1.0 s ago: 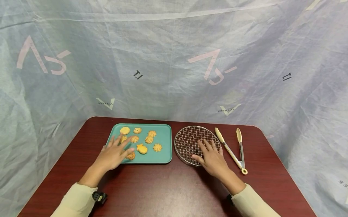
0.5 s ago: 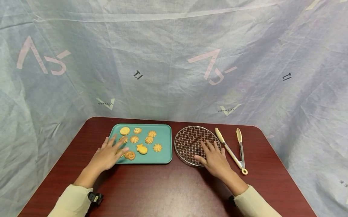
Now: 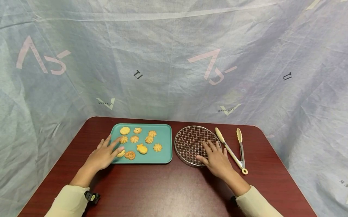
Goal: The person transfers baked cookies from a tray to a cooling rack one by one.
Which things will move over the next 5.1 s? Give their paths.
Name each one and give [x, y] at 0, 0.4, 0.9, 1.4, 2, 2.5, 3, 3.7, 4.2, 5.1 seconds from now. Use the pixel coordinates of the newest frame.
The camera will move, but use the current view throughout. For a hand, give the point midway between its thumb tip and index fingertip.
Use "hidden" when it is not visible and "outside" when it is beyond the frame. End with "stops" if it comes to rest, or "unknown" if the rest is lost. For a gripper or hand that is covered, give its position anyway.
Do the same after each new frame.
left hand: [123, 142] [118, 143] [114, 143] [110, 145] stops
right hand: [201, 149] [203, 149] [205, 149] [209, 149] [220, 149] [229, 150] [235, 150] [237, 151] [237, 155] [239, 151]

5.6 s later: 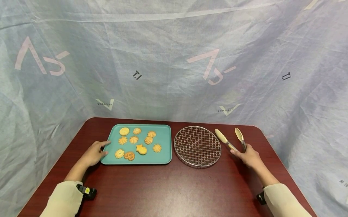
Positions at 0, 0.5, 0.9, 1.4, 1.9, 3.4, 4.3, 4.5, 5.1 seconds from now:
metal tongs with cream tips: [238, 148] [238, 147] [236, 146] [234, 146] [231, 145] [222, 146] [214, 147] [212, 147] [207, 149]
right hand: [240, 148] [239, 146] [237, 146] [234, 146] [231, 146] [223, 146] [215, 148] [213, 148] [208, 149]

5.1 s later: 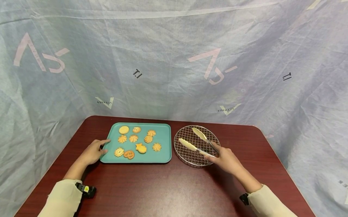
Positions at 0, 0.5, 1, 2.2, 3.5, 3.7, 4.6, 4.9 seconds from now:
metal tongs with cream tips: [207, 148] [202, 149] [195, 151] [179, 153] [176, 154] [176, 154] [178, 153] [180, 153]
right hand: [208, 149] [203, 150] [197, 152] [182, 154] [177, 155] [177, 156] [179, 154] [181, 155]

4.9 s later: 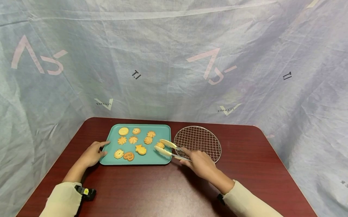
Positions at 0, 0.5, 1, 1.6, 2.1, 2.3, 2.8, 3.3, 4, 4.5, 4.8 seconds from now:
metal tongs with cream tips: [179, 154] [183, 152] [186, 152] [191, 150] [195, 148] [196, 148] [200, 148] [202, 147] [205, 147] stops
star-shaped cookie: [160, 145] [163, 144] [165, 143] [171, 141] [177, 139] [178, 139] [182, 138] [185, 137] [188, 138] stops
right hand: [181, 156] [183, 154] [186, 153] [191, 152] [196, 151] [197, 150] [200, 149] [203, 148] [206, 148] stops

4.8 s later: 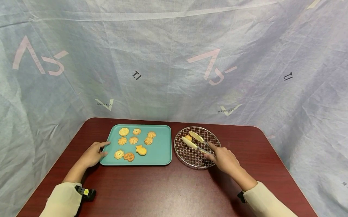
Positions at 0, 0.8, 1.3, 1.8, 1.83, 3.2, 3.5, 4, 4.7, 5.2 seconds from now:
metal tongs with cream tips: [205, 147] [204, 147] [201, 147] [198, 148] [198, 148] [185, 148] [181, 149] [178, 148] [172, 148] [169, 149]
right hand: [207, 149] [206, 149] [203, 149] [199, 148] [199, 148] [185, 149] [183, 150] [178, 149] [173, 149] [170, 150]

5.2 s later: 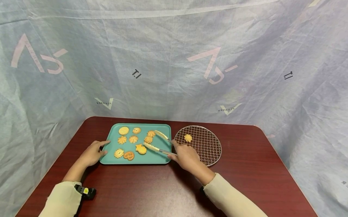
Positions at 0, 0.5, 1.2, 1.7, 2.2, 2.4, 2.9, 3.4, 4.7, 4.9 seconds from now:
metal tongs with cream tips: [169, 148] [168, 148] [167, 148] [167, 148] [169, 148] [170, 148] [173, 149] [178, 150] [195, 150] [197, 151]
ridged swirl cookie: [148, 140] [148, 140] [148, 140] [148, 139] [149, 139] [150, 139] [153, 139] [158, 139] [175, 139] [177, 139]
right hand: [170, 149] [168, 149] [167, 149] [167, 149] [168, 149] [169, 149] [173, 151] [178, 151] [196, 152] [198, 152]

